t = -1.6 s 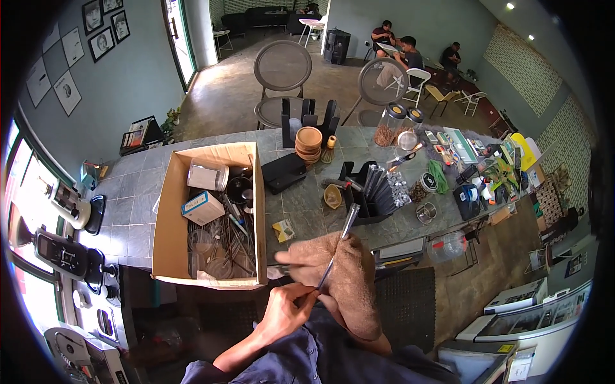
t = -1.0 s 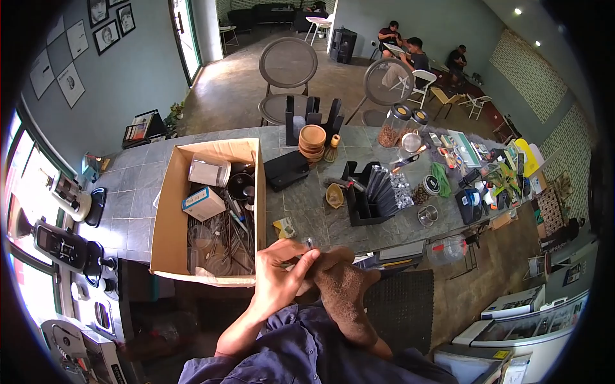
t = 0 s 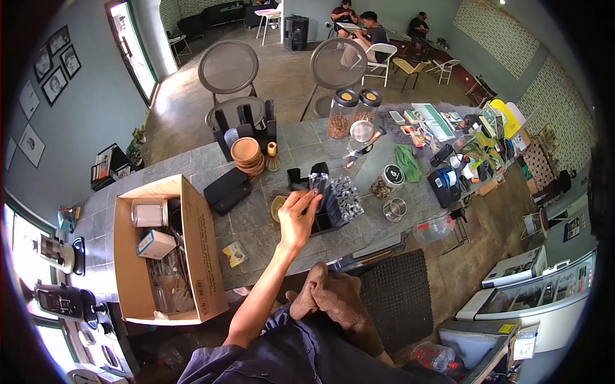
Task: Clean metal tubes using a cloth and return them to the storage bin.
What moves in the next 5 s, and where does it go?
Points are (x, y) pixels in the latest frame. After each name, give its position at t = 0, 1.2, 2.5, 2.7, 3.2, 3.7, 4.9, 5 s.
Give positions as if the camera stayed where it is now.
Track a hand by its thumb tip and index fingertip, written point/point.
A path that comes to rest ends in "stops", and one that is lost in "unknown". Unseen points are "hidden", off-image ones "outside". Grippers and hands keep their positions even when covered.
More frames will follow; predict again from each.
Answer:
brown cloth: (332, 300) (284, 310) (247, 321) (272, 311) (283, 307) (293, 281) (310, 299) (319, 293)
plastic-wrapped dark straw: hidden hidden (251, 274) (256, 258) (274, 253) (272, 280) (270, 266) (277, 256)
left hand: (318, 198)/(315, 191) (189, 271)/(184, 272) (236, 317)/(240, 313) (236, 308)/(245, 309) (246, 310)/(251, 313) (246, 324)/(249, 323) (265, 265)/(266, 265) (268, 248)/(268, 247)
right hand: (310, 286)/(321, 283) (264, 308)/(269, 298) (218, 315)/(217, 303) (248, 300)/(244, 286) (252, 284)/(257, 284) (271, 265)/(268, 258) (275, 286)/(278, 287) (283, 285)/(282, 289)

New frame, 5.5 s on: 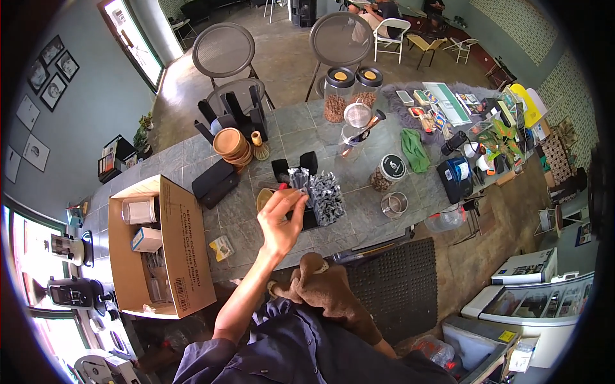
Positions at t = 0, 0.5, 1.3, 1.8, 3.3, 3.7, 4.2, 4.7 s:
brown cloth: (325, 291) (329, 281) (255, 311) (249, 323) (231, 319) (220, 320) (250, 307) (240, 308)
plastic-wrapped dark straw: hidden hidden hidden hidden (157, 252) (194, 259) (211, 255) (215, 264)
thin dark straw: hidden hidden hidden hidden (154, 253) (190, 262) (207, 257) (212, 264)
left hand: (304, 197)/(303, 195) (288, 216)/(282, 200) (186, 265)/(185, 261) (185, 264)/(182, 258) (162, 289)/(166, 292) (198, 308)/(199, 306) (206, 301)/(205, 300) (209, 305)/(207, 307)
right hand: (302, 278)/(309, 284) (309, 274)/(309, 272) (231, 300)/(223, 302) (226, 320)/(210, 309) (205, 303)/(203, 291) (193, 305)/(190, 286) (220, 288)/(227, 277) (208, 289)/(209, 280)

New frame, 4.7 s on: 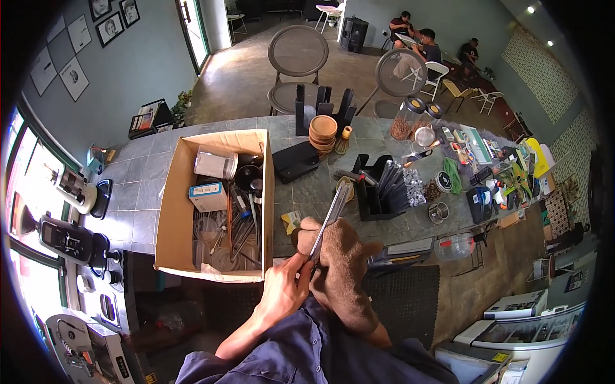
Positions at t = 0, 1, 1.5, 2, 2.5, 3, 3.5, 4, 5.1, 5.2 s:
brown cloth: (341, 269) (355, 250) (345, 262) (349, 266) (345, 280) (345, 290) (343, 290) (340, 297) (371, 282) (373, 283)
plastic-wrapped dark straw: (331, 221) (339, 226) (322, 255) (324, 256) (312, 229) (301, 220) (304, 225) (323, 256) (387, 228) (387, 226)
thin dark straw: (326, 221) (335, 225) (321, 256) (325, 257) (309, 234) (295, 225) (302, 231) (325, 276) (355, 299) (354, 297)
left hand: (309, 265)/(304, 268) (316, 265)/(313, 267) (322, 224)/(318, 219) (324, 219)/(323, 217) (309, 199)/(307, 198) (284, 174)/(282, 178) (285, 179)/(283, 185) (325, 216)/(324, 217) (361, 295)/(360, 274) (358, 292)/(361, 276)
right hand: (309, 249)/(308, 241) (378, 204)/(355, 203) (329, 233)/(333, 230) (319, 245)/(328, 238) (312, 264)/(320, 262) (313, 276)/(317, 281) (323, 273)/(321, 261) (310, 281)/(319, 276) (372, 246)/(361, 254) (373, 245)/(362, 252)

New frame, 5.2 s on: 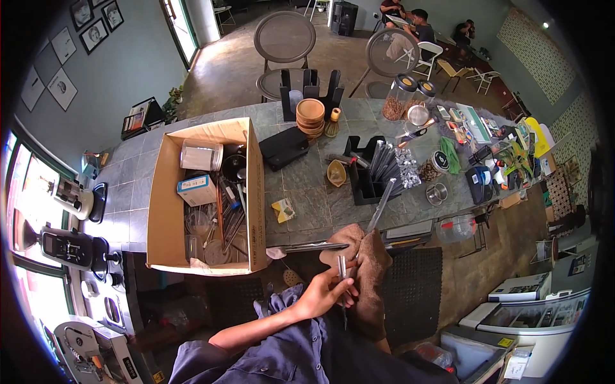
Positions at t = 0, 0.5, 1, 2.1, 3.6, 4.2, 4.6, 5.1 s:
brown cloth: (367, 271) (374, 262) (383, 246) (392, 206) (399, 242) (393, 251) (377, 244) (335, 270)
plastic-wrapped dark straw: (380, 210) (369, 192) (374, 181) (362, 196) (362, 158) (368, 167) hidden hidden
thin dark straw: (343, 288) (310, 202) (315, 202) stops
left hand: (351, 281)/(354, 264) (318, 206)/(311, 198) (361, 228)/(355, 225) (344, 240)/(344, 239) (361, 153)/(361, 156) (371, 176)/(365, 170) (303, 205)/(296, 193) (229, 237)/(225, 232)
right hand: (365, 231)/(354, 238) (357, 222)/(351, 224) (357, 217)/(359, 206) (358, 213)/(357, 210) (367, 227)/(384, 222) (375, 242)/(382, 242) (346, 231)/(350, 225) (296, 270)/(305, 265)

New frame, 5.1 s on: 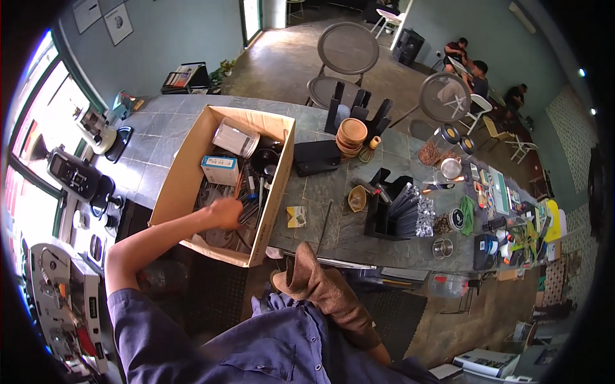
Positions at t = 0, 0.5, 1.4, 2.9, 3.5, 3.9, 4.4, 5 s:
brown cloth: (325, 290) (317, 295) (308, 285) (353, 271) (350, 281) (338, 294) (362, 302) (388, 293)
plastic-wrapped dark straw: hidden hidden (316, 225) (339, 249) (360, 238) (314, 257) (334, 236) (401, 200)
left hand: (233, 224)/(231, 218) (211, 227)/(205, 223) (286, 264)/(282, 260) (291, 276)/(289, 274) (302, 277)/(299, 274) (311, 269)/(302, 243) (339, 221)/(338, 216) (396, 207)/(398, 201)
right hand: (288, 278)/(298, 276) (294, 269)/(300, 261) (281, 265)/(296, 236) (337, 238)/(346, 227) (346, 262)/(347, 246) (305, 273)/(319, 258) (332, 277)/(346, 278) (358, 272)/(360, 274)

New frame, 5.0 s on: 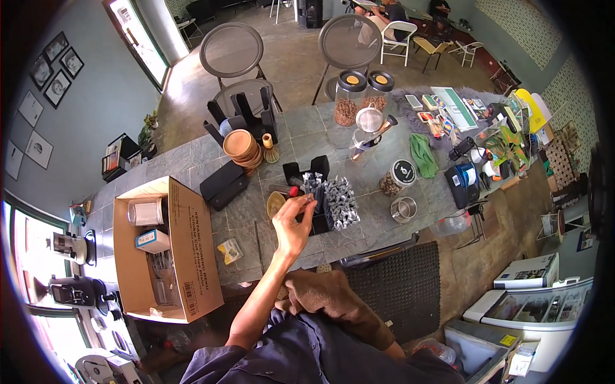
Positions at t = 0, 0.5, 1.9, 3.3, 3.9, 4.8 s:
brown cloth: (332, 302) (336, 288) (252, 336) (243, 320) (261, 301) (252, 328)
plastic-wrapped dark straw: hidden hidden hidden (229, 279) (238, 289) (226, 276)
left hand: (309, 204)/(306, 198) (290, 239)/(282, 226) (196, 262)/(192, 259) (224, 321)/(226, 320) (227, 327)/(229, 326) (228, 320)/(221, 318)
right hand: (286, 294)/(291, 294) (296, 286)/(297, 287) (220, 326)/(213, 319) (218, 310)/(217, 292) (261, 258)/(245, 259) (211, 298)/(219, 271)

